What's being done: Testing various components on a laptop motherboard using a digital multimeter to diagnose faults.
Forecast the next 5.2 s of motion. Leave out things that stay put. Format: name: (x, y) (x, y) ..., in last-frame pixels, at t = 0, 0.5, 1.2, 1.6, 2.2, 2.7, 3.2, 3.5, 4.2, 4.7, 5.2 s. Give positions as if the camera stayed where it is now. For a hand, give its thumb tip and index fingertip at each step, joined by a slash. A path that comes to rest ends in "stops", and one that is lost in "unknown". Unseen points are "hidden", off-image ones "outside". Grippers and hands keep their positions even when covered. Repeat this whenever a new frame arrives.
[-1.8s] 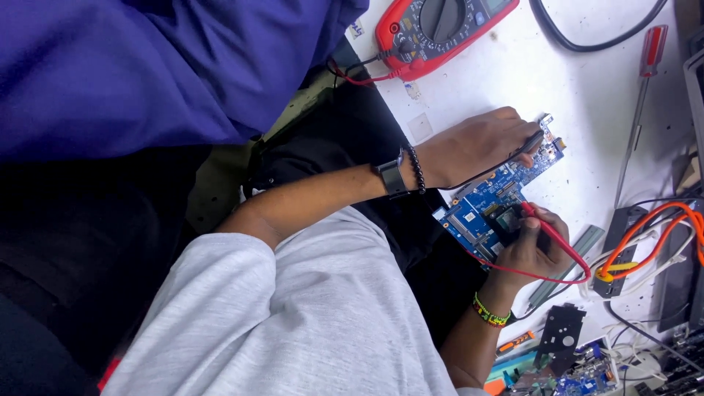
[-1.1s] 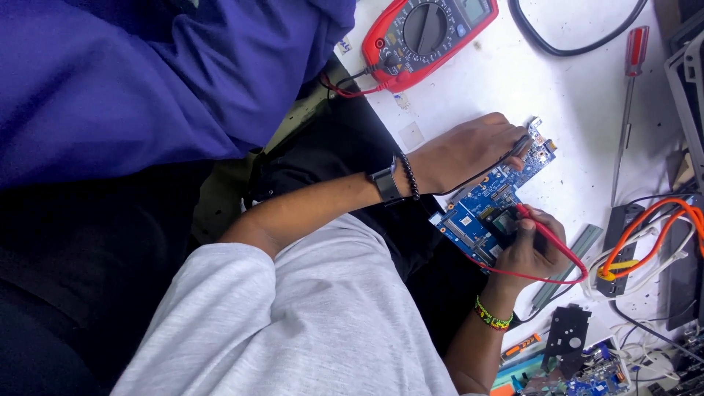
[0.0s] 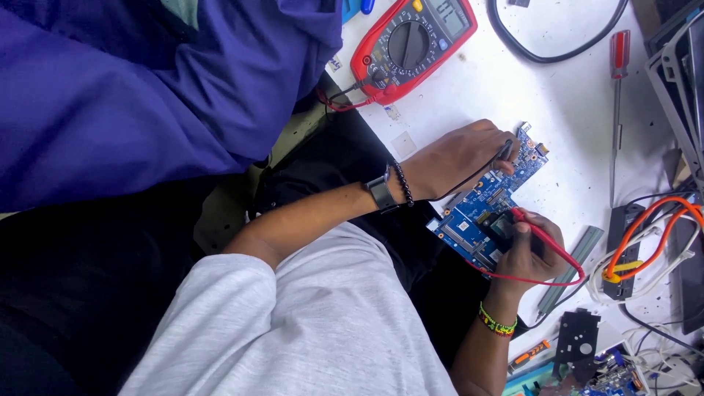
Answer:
red multimeter probe: (537, 231) (558, 244) (548, 252) (556, 250) (562, 243) (555, 246) (555, 245) (553, 245) (574, 272) (556, 217) (553, 221)
left hand: (507, 160)/(506, 165) (518, 172)/(509, 165) (516, 179)/(510, 174) (522, 177)/(513, 167) (526, 170)/(521, 170) (524, 178)/(518, 166) (527, 176)/(517, 164) (526, 175)/(516, 165) (528, 174)/(517, 165) (519, 174)/(514, 163) (518, 175)/(512, 164)
right hand: (522, 221)/(528, 220) (531, 223)/(535, 222) (533, 230)/(531, 228) (538, 229)/(538, 227) (544, 228)/(548, 225) (540, 232)/(534, 226) (538, 230)/(534, 226) (536, 230)/(534, 225) (557, 247)/(565, 248) (541, 198)/(537, 198) (538, 200)/(534, 200)

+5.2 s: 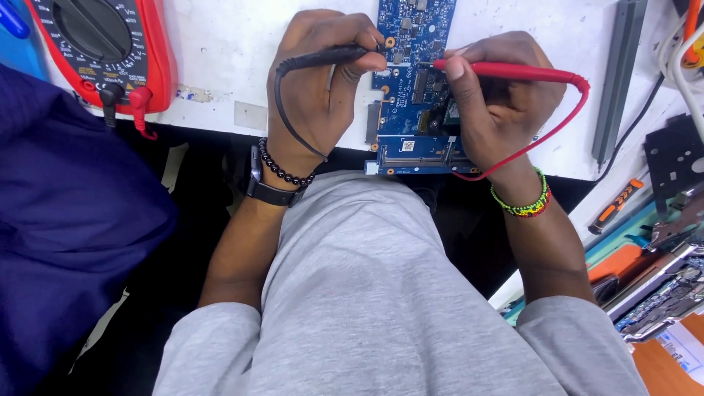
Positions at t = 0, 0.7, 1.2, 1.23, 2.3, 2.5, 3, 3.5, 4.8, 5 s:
red multimeter probe: (502, 70) (534, 59) (537, 65) (541, 71) (531, 91) (527, 91) (515, 96) stops
left hand: (378, 61)/(376, 38) (373, 59)/(381, 43) (379, 65)/(373, 41) (379, 63)/(374, 42) (376, 56)/(383, 55) stops
right hand: (456, 57)/(461, 54) (490, 40)/(495, 43) (494, 50)/(503, 51) (494, 57)/(504, 57) (485, 74)/(493, 74) (482, 71)/(485, 74) (467, 84)/(478, 80) stops

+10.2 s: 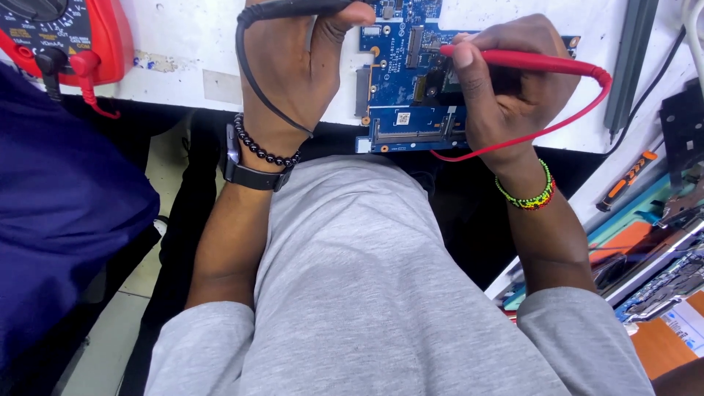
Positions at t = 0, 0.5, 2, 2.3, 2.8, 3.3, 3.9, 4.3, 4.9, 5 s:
red multimeter probe: (517, 59) (519, 55) (676, 52) (640, 110) (616, 138) (613, 119) (602, 85) outside outside outside
black multimeter probe: (296, 7) (295, 7) (298, 4) (301, 4) (294, 10) (308, 16) (312, 17) (313, 16) (314, 15) (313, 8)
left hand: (350, 16)/(361, 8) (348, 7)/(359, 8) outside/(366, 3) outside (363, 2)/outside (364, 7)/outside (362, 14)/outside (362, 14)/outside (363, 11)/outside (359, 15)/outside
right hand: (465, 47)/(475, 42) (466, 41)/(476, 39) (662, 52)/(643, 49) (617, 95)/(630, 86) (593, 127)/(593, 118) (607, 112)/(610, 86) (584, 74)/(583, 55) outside outside outside

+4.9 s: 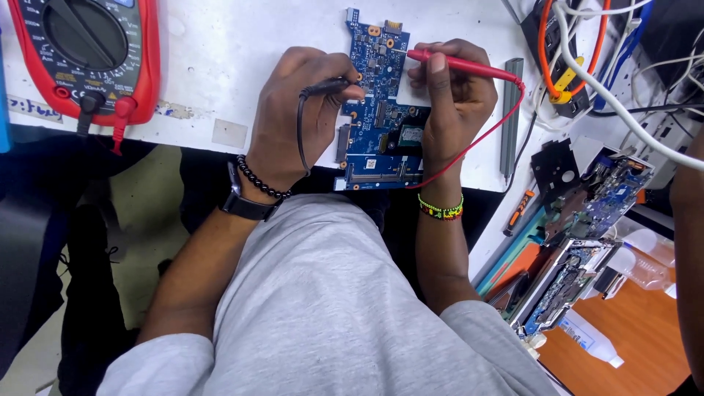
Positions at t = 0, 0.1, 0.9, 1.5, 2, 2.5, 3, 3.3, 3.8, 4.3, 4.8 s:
red multimeter probe: (462, 64) (465, 60) (466, 64) (397, 114) stops
black multimeter probe: (327, 87) (328, 83) (327, 84) (330, 84) (329, 81) (329, 86) (326, 84) (337, 85) (338, 82) (340, 75) (341, 75)
left hand: (364, 88)/(356, 78) (363, 91)/(357, 77) (365, 91)/(358, 75) (364, 88)/(358, 76) (357, 91)/(360, 77) (357, 93)/(358, 83) (344, 89)/(354, 76) (344, 90)/(356, 79) (351, 88)/(365, 77) (372, 86)/(366, 73) (368, 83)/(366, 74)
right hand: (437, 58)/(438, 49) (439, 56)/(439, 46) (438, 56)/(439, 45) (482, 61)/(477, 45) outside outside outside (700, 62)/(702, 58) outside outside outside

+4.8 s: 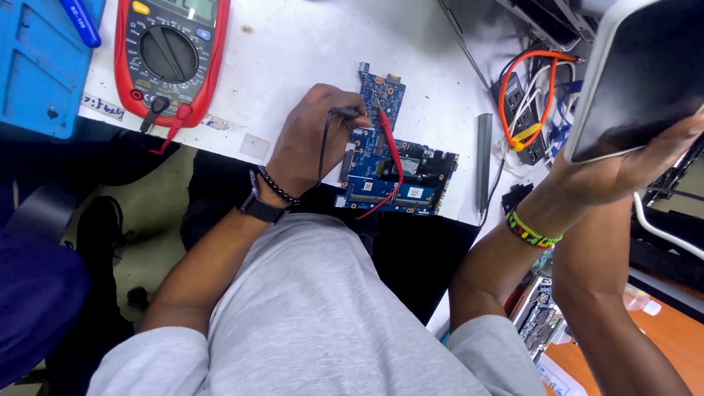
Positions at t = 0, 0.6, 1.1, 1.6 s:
smartphone in a white case: (644, 79) (481, 82) (489, 29) (496, 21)
right hand: (691, 124)/(683, 78) (536, 100)/(518, 99) (536, 41)/(535, 41) (487, 39)/(531, 15)

